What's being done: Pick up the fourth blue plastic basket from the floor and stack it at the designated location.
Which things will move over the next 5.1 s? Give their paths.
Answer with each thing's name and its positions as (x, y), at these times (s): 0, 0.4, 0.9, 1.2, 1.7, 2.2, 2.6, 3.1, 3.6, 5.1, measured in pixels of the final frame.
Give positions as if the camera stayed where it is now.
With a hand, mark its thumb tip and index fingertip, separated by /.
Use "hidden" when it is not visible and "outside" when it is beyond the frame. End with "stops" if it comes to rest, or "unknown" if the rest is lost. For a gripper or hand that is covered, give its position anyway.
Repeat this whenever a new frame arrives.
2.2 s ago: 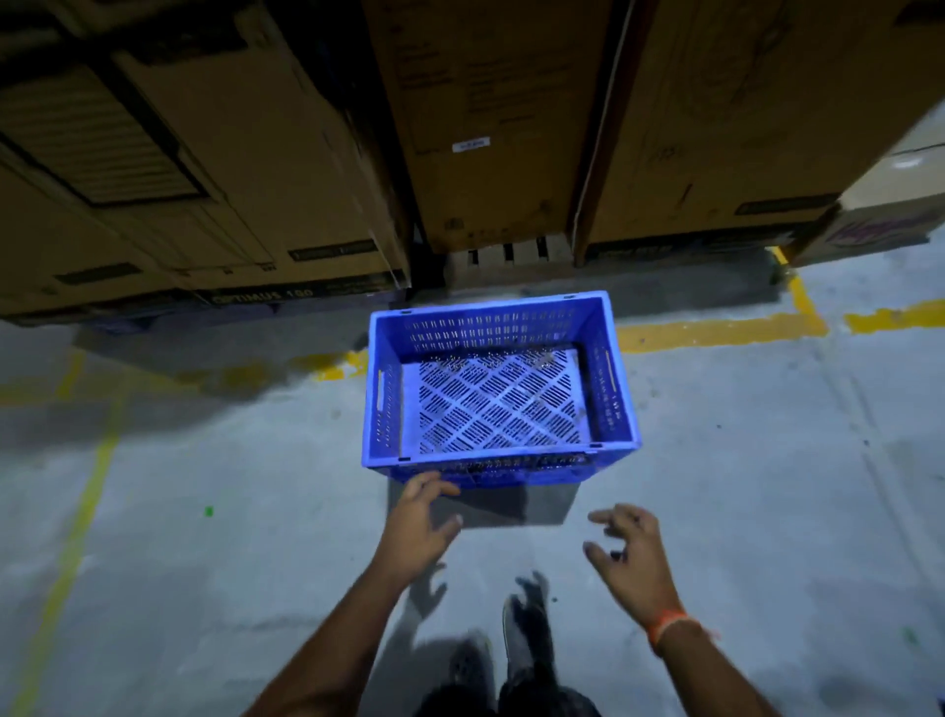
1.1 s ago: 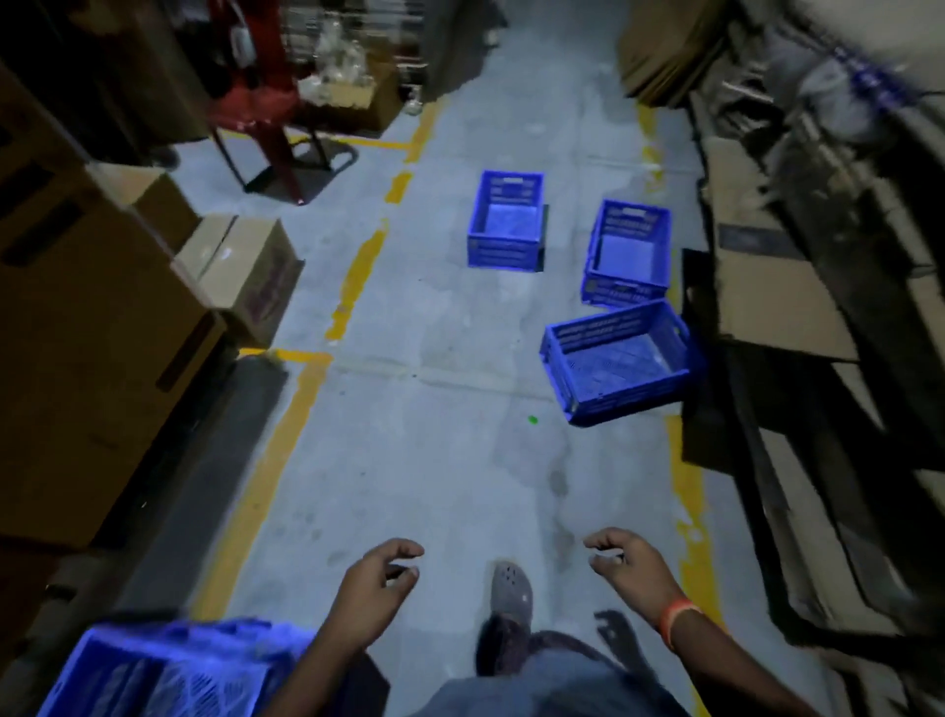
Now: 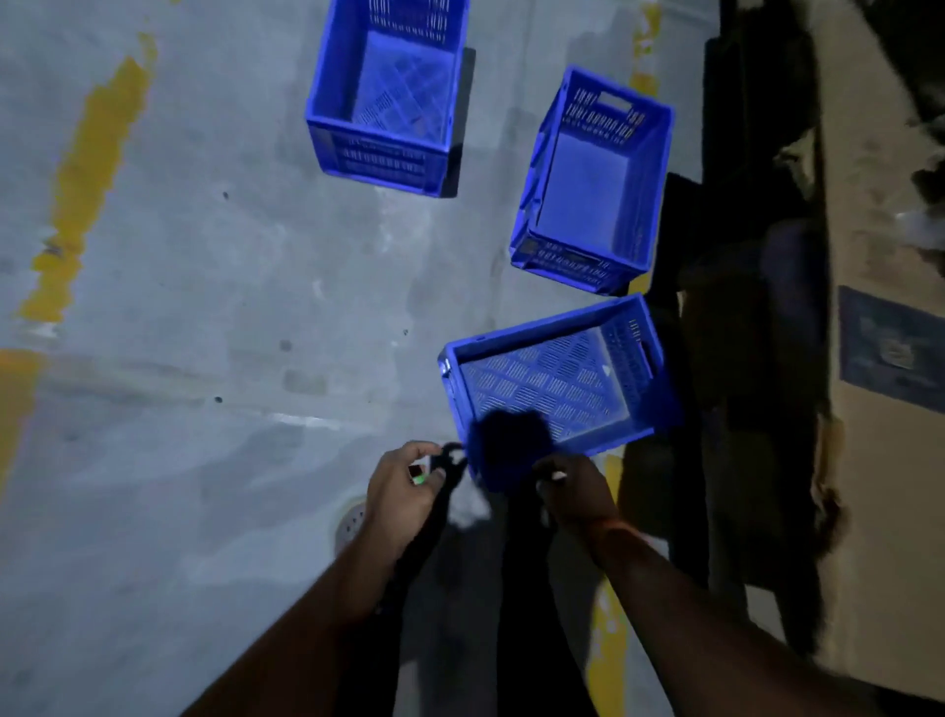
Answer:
blue basket with lattice bottom: (555, 389) (555, 389) (528, 390) (464, 400) (468, 402) (467, 430) (446, 470) (391, 707) outside hidden
left hand: (444, 474)/(443, 456) (489, 445)/(484, 425) (450, 414)/(447, 402) (367, 432)/(372, 409) (373, 434)/(378, 411) (319, 467)/(336, 439) (161, 587)/(203, 528) outside unknown
right hand: (541, 494)/(535, 480) (598, 413)/(595, 405) (584, 412)/(581, 402) (577, 398)/(575, 385) (561, 380)/(553, 375) (582, 408)/(571, 396) (628, 446)/(616, 439) (604, 554)/(583, 553) outside unknown

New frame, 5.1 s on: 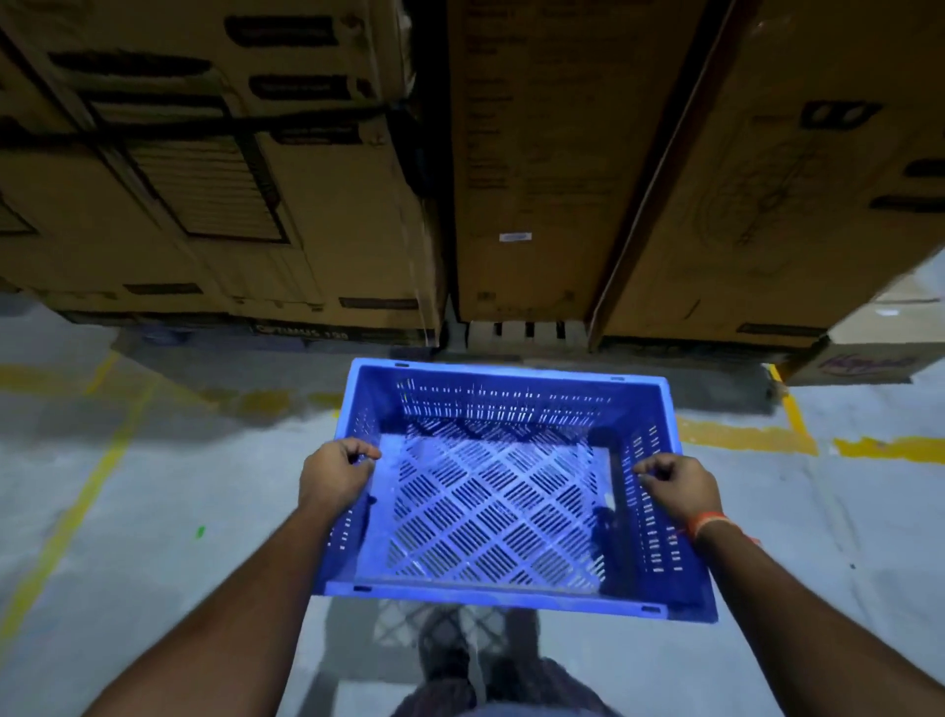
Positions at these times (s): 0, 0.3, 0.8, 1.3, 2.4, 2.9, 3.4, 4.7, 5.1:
blue basket with lattice bottom: (509, 491) (506, 419) (511, 406) (518, 412) (514, 412) (510, 415) (514, 415) stops
left hand: (368, 466)/(376, 463) (390, 404)/(397, 401) (398, 390)/(404, 386) (399, 395)/(406, 391) (394, 428)/(394, 413) (397, 430)/(400, 417) (401, 429)/(404, 414) (416, 432)/(414, 418) (418, 432)/(414, 419)
right hand: (642, 484)/(635, 480) (627, 415)/(622, 412) (624, 404)/(619, 400) (628, 407)/(623, 404) (630, 440)/(631, 427) (632, 445)/(631, 433) (635, 437)/(632, 426) stops

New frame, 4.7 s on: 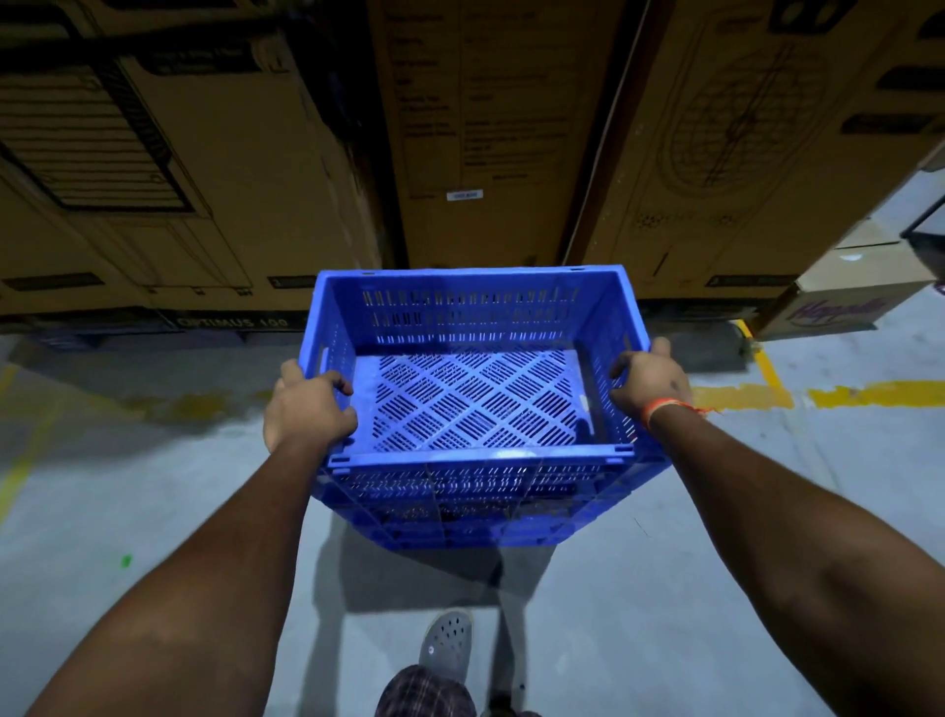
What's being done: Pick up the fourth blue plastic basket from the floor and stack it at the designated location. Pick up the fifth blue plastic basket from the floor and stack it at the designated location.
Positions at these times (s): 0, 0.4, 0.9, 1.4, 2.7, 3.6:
left hand: (347, 413)/(344, 397) (349, 412)/(343, 397) (348, 407)/(341, 393) (378, 372)/(369, 352) outside outside
right hand: (618, 395)/(614, 383) (616, 398)/(616, 386) (609, 403)/(613, 385) (601, 397)/(614, 375) outside outside

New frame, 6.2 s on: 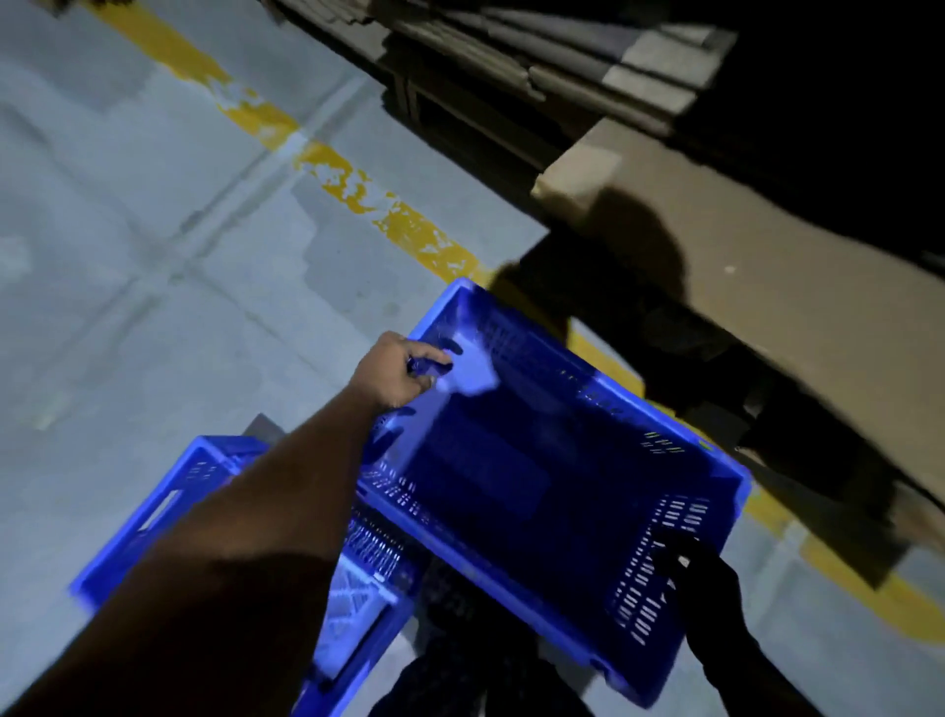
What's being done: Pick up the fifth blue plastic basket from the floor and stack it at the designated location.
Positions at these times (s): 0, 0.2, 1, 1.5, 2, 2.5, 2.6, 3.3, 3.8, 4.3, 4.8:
blue basket with solid bottom: (543, 480) (553, 531) outside outside outside outside outside hidden hidden hidden hidden
left hand: (421, 380)/(441, 368) (409, 417)/(442, 402) outside unknown

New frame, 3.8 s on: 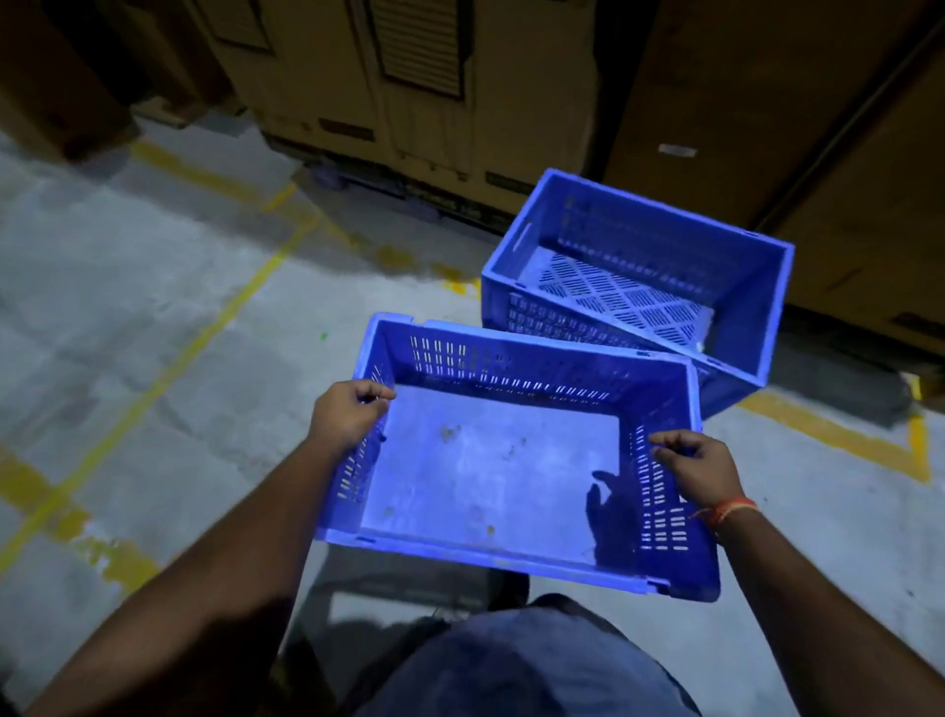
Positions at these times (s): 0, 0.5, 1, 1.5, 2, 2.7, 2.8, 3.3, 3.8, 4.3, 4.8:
blue basket with solid bottom: (517, 458) (513, 458) (517, 435) (573, 361) (662, 262) (680, 192) (682, 191) (667, 198) (657, 200) (663, 202) (669, 200)
left hand: (383, 405)/(391, 401) (402, 369)/(410, 367) (405, 322)/(411, 324) (445, 237)/(456, 240) (523, 157)/(521, 169) (557, 143)/(565, 135) (554, 147)/(564, 141) (553, 139)/(561, 131) (526, 143)/(542, 139) (533, 136)/(548, 134) (540, 137)/(551, 136)
right hand: (655, 455)/(651, 443) (661, 502)/(658, 489) (695, 486)/(693, 480) (796, 378)/(792, 378) (859, 254)/(858, 260) (834, 199)/(832, 196) (835, 201)/(834, 195) (821, 223)/(817, 216) (815, 230)/(808, 225) stops

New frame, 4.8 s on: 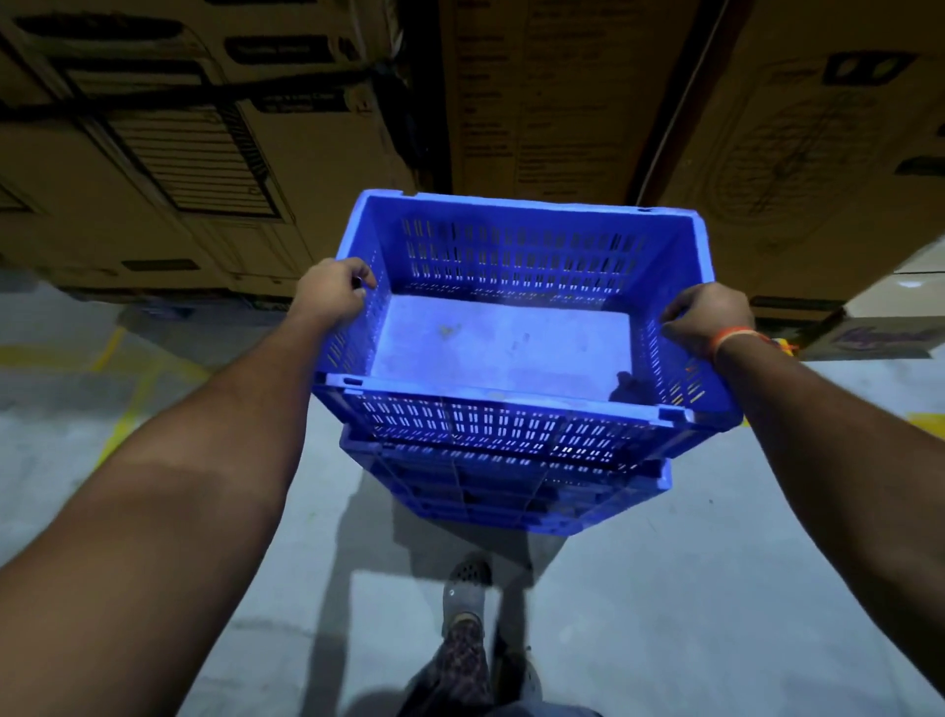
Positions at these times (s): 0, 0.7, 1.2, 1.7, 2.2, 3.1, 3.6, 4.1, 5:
blue basket with solid bottom: (520, 328) (500, 335) (507, 337) (507, 339) (511, 340) (493, 350) (493, 345) (503, 348) (510, 342)
left hand: (358, 293)/(371, 287) (331, 299)/(352, 295) (341, 302)/(360, 298) (334, 304)/(357, 302) (339, 304)/(362, 299) (321, 311)/(340, 312) (323, 305)/(341, 306) (332, 310)/(350, 309) (327, 304)/(354, 302)
right hand: (670, 327)/(666, 324) (659, 325)/(657, 326) (674, 325)/(669, 329) (664, 334)/(666, 334) (669, 339)/(670, 340) (652, 347)/(657, 345) (656, 339)/(660, 339) (662, 348)/(665, 351) (667, 340)/(667, 337)

